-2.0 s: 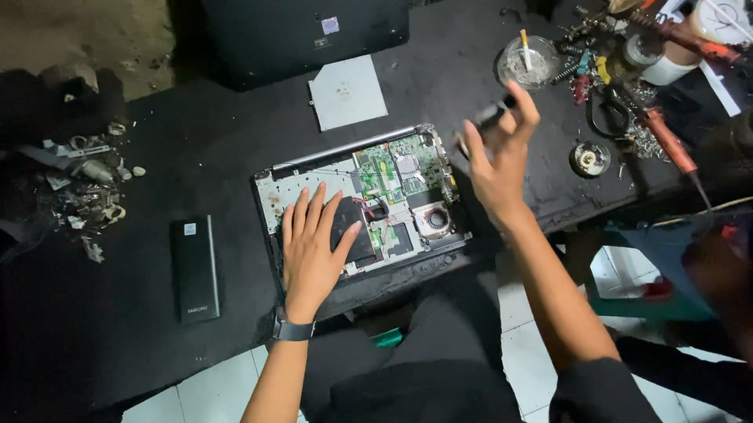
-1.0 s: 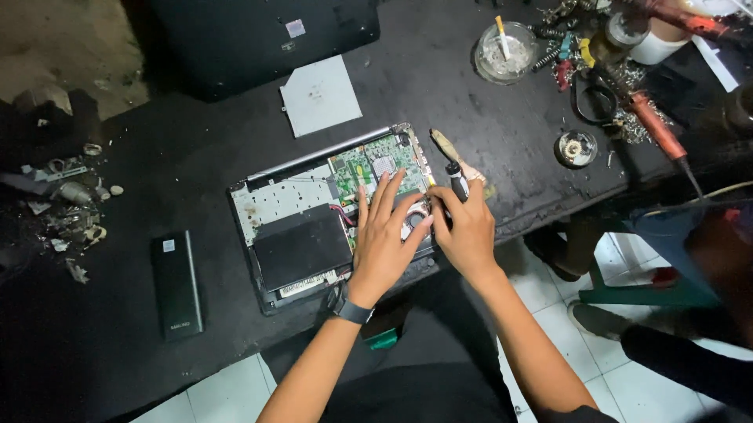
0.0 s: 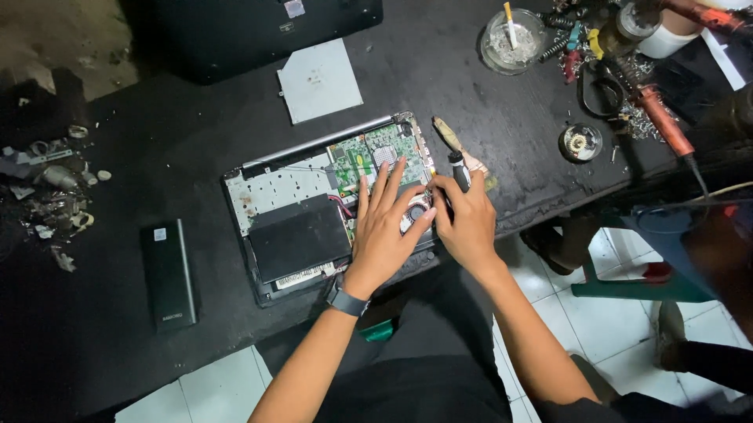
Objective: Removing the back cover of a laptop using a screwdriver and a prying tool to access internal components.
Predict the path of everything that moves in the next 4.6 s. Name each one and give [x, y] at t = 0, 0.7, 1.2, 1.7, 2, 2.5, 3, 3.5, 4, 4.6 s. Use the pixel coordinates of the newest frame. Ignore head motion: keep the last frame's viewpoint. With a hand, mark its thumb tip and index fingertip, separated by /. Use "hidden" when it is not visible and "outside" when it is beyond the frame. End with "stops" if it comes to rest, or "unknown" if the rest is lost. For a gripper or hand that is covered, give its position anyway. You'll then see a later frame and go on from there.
black and white screwdriver: [460, 174] [503, 187] [467, 178] [464, 176] [462, 175] [457, 173] [509, 172] [488, 175] [470, 170] [465, 176]
left hand: [437, 211]/[425, 188] [432, 209]/[420, 194] [437, 217]/[428, 201] [438, 219]/[429, 201] [440, 225]/[429, 202] [445, 222]/[430, 203] [427, 206]/[420, 204] stops
right hand: [437, 193]/[433, 184] [466, 192]/[460, 178] [443, 206]/[436, 197] [444, 206]/[439, 197] [443, 204]/[437, 197] [443, 207]/[439, 198] [486, 196]/[467, 165] [470, 187]/[515, 144] [454, 182]/[490, 143] [451, 189]/[482, 153]

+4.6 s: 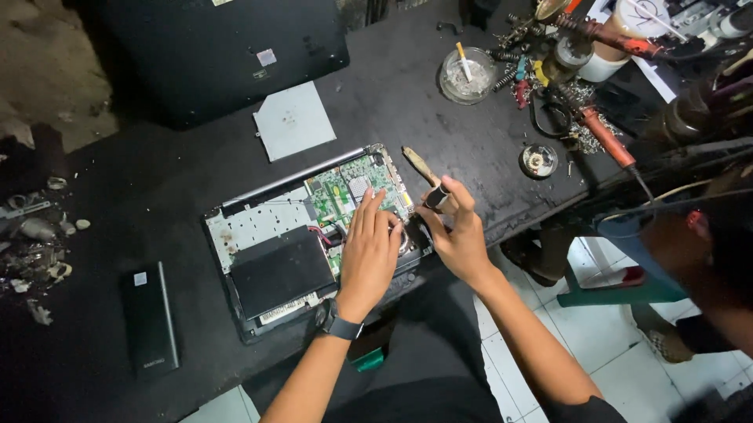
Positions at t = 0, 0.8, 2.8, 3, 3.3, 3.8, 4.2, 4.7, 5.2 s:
right hand: [424, 212]/[447, 177] [432, 200]/[464, 165] [416, 210]/[435, 177] [420, 212]/[441, 180] [425, 214]/[448, 187] [419, 216]/[446, 189] [420, 215]/[447, 185] [422, 217]/[446, 187] [419, 214]/[442, 181]

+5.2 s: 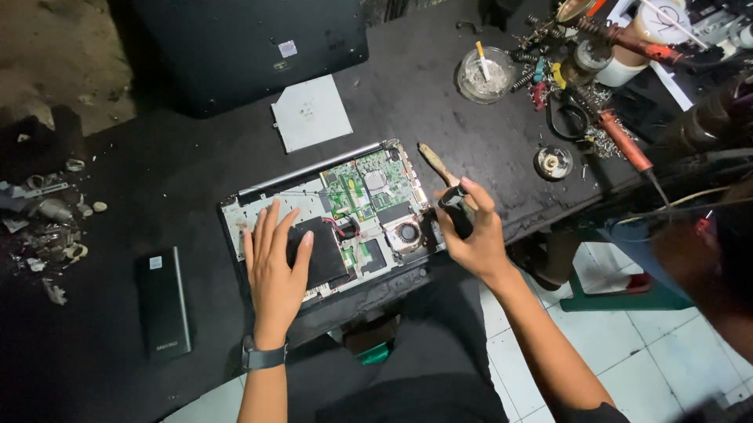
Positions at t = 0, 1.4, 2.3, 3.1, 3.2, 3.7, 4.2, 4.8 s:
black and white screwdriver: [452, 197] [502, 234] [493, 280] [444, 332] [436, 333] [433, 234] [501, 228] [450, 324]
left hand: [311, 235]/[300, 211] [423, 252]/[424, 248] [447, 200]/[448, 199] [403, 200]/[403, 188] [375, 217]/[377, 203] [334, 236]/[332, 218] stops
right hand: [434, 210]/[460, 178] [489, 239]/[526, 200] [494, 284]/[465, 237] [432, 330]/[427, 303] [428, 336]/[422, 302] [421, 250]/[459, 212] [471, 233]/[531, 208] [440, 332]/[457, 302]

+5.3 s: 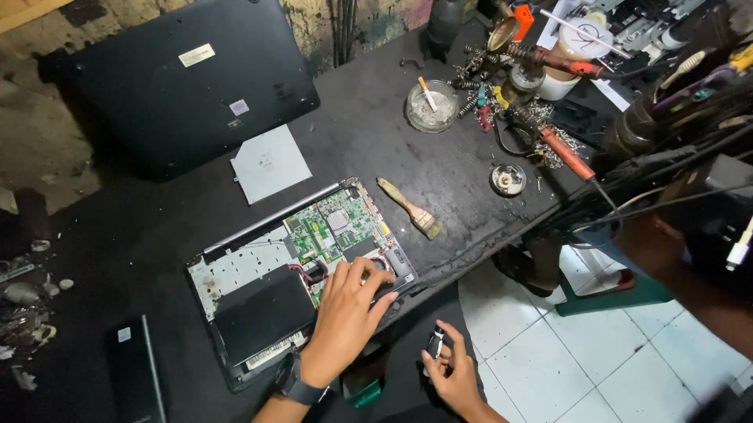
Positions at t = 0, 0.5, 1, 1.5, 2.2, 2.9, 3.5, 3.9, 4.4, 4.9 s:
black and white screwdriver: [434, 344] [433, 343] [432, 342] [431, 341] [432, 341] [371, 315] [294, 315] [295, 319] [291, 328] [278, 347]
left hand: [394, 295]/[390, 283] [390, 250]/[395, 232] [389, 282]/[401, 250] [388, 282]/[398, 248] [387, 263]/[391, 240] [264, 315]/[258, 289] [266, 316]/[260, 290] [266, 316]/[261, 289] stops
right hand: [424, 354]/[437, 323] [425, 353]/[436, 322] [423, 352]/[436, 320] [423, 352]/[435, 321] [423, 351]/[435, 319] [351, 332]/[391, 287] [287, 324]/[289, 290] [293, 330]/[297, 293] [291, 339]/[284, 310] [276, 357]/[257, 349]

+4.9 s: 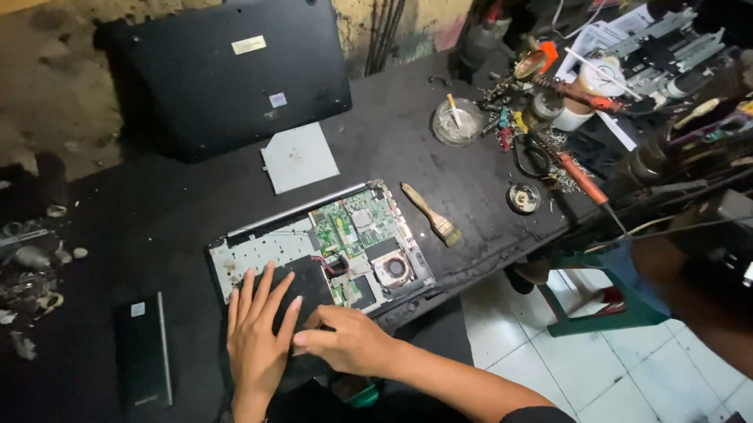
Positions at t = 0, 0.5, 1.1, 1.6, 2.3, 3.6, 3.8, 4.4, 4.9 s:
black and white screwdriver: [308, 335] [306, 335] [302, 340] [298, 340] [308, 342] [313, 336] [312, 339] [324, 316] [380, 271]
left hand: [300, 306]/[295, 274] [300, 307]/[295, 274] [298, 308]/[295, 275] [297, 304]/[293, 276] [297, 305]/[290, 279] [299, 303]/[293, 279] [298, 303]/[292, 279] [283, 304]/[281, 279] [305, 315]/[315, 304]
right hand: [300, 347]/[295, 333] [301, 345]/[291, 340] [297, 352]/[287, 346] [302, 350]/[304, 341] [304, 346]/[301, 333] [309, 342]/[310, 329] [309, 343]/[311, 327] [316, 332]/[331, 289] [357, 292]/[412, 241]

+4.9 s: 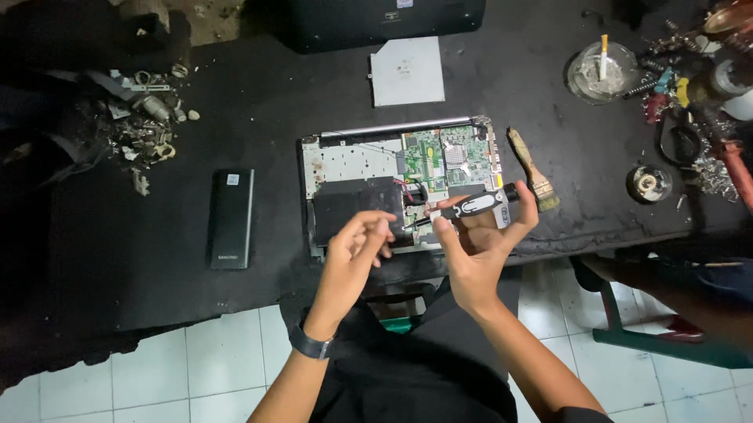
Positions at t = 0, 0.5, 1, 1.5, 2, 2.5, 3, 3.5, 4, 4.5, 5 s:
black and white screwdriver: [471, 207] [492, 209] [541, 264] [504, 310] [500, 304] [497, 304] [589, 236] [573, 173] [566, 174] [564, 174] [578, 175]
left hand: [384, 226]/[395, 219] [420, 226]/[427, 227] [503, 189]/[493, 190] [518, 180]/[507, 184] [523, 178]/[518, 173] [415, 166]/[416, 162] [390, 200]/[388, 186] stops
right hand: [438, 222]/[518, 186] [464, 224]/[553, 196] [505, 268]/[588, 255] [480, 318]/[524, 301] [476, 312]/[520, 295] [479, 312]/[519, 292] [559, 242]/[554, 215] [553, 174]/[558, 162] [546, 176]/[548, 164] [547, 176]/[546, 164] [557, 181]/[583, 148]

